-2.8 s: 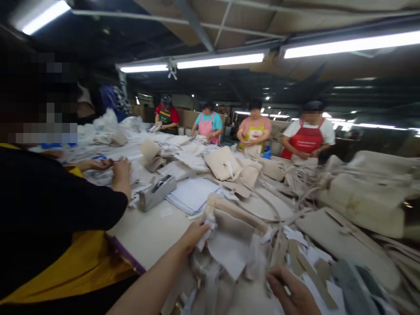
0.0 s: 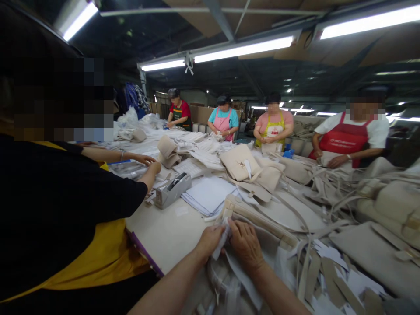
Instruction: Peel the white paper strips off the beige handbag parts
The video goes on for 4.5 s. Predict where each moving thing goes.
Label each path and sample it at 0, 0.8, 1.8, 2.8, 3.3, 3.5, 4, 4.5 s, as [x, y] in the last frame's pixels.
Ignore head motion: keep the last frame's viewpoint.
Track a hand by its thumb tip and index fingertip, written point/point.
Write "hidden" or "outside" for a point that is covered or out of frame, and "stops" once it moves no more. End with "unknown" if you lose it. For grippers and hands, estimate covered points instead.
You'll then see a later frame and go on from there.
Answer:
beige handbag with paper-wrapped handle: [241, 270] [240, 278] [244, 280] [237, 280] [236, 280] [234, 275] [238, 277] [238, 265]
long strap in white wrapping: [226, 287] [226, 287] outside hidden hidden hidden outside [217, 312]
left hand: [225, 225]/[228, 235] [205, 275]/[211, 266] outside unknown
right hand: [234, 234]/[228, 221] [224, 223]/[220, 220] [246, 301]/[236, 281] [235, 303]/[228, 293] [239, 309]/[234, 290] [248, 310]/[244, 287] [250, 307]/[243, 284] outside/[239, 294]

